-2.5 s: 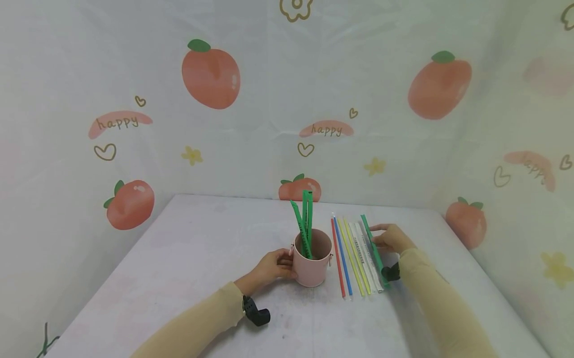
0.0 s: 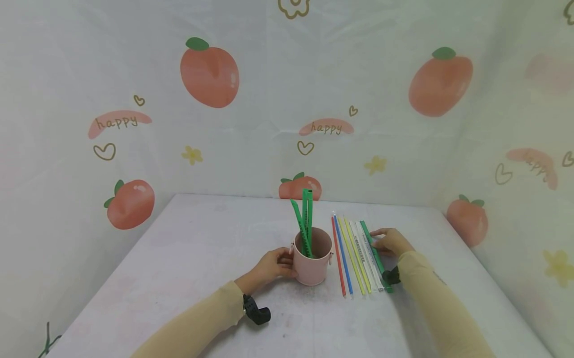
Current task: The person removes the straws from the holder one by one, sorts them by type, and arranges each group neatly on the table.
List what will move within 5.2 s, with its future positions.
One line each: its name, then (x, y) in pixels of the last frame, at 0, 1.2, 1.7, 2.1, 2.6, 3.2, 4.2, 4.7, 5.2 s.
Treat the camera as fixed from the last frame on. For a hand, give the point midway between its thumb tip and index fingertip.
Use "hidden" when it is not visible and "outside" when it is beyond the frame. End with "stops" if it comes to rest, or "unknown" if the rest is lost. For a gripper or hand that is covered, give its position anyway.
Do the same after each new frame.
right hand: (372, 243) (372, 238) (354, 213) (336, 207) (317, 215) (308, 224) stops

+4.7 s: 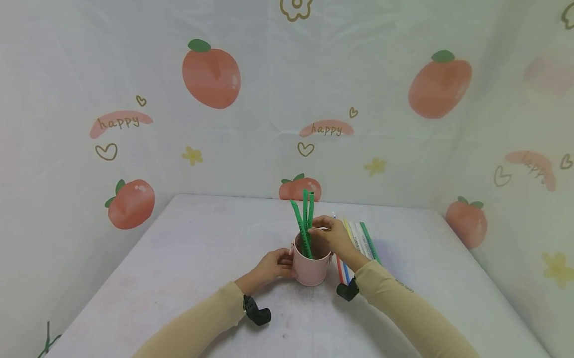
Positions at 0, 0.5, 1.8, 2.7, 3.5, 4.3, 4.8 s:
green wrapped straw: (310, 228) (310, 227) (311, 227) (322, 215) (331, 206) (356, 198) (366, 209)
right hand: (307, 228) (307, 229) (309, 227) (321, 210) (330, 197) (357, 188) (365, 197)

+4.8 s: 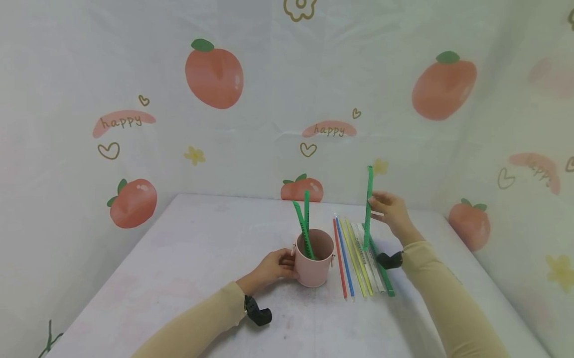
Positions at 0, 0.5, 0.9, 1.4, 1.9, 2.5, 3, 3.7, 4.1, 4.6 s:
green wrapped straw: (369, 210) (375, 221) (383, 231) (387, 244) (385, 252) stops
right hand: (368, 198) (374, 208) (381, 218) (384, 234) (382, 243) stops

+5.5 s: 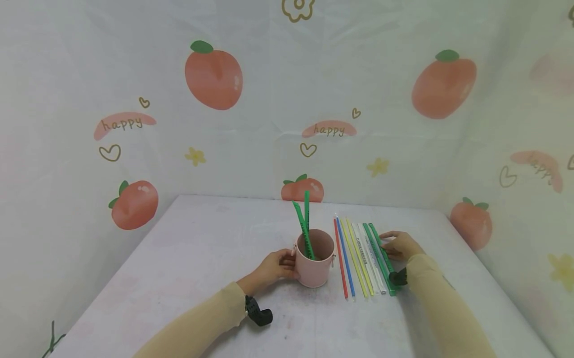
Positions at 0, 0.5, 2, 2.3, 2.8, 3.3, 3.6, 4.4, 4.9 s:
right hand: (382, 245) (383, 244) (339, 212) (328, 211) (313, 216) (308, 219) (306, 220) stops

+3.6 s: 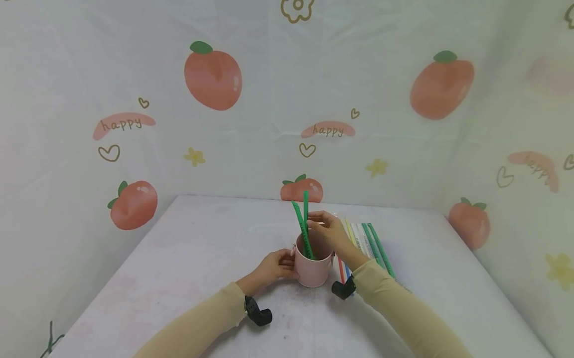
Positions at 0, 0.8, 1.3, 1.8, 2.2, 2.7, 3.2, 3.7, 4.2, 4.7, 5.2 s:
green wrapped straw: (306, 226) (305, 226) (306, 226) (308, 226) (310, 227) (315, 223) (326, 214) (345, 198) (361, 198) (373, 210) (385, 226)
right hand: (305, 220) (304, 223) (305, 223) (306, 223) (308, 222) (314, 216) (327, 203) (349, 185) (365, 180) (375, 191) (383, 208)

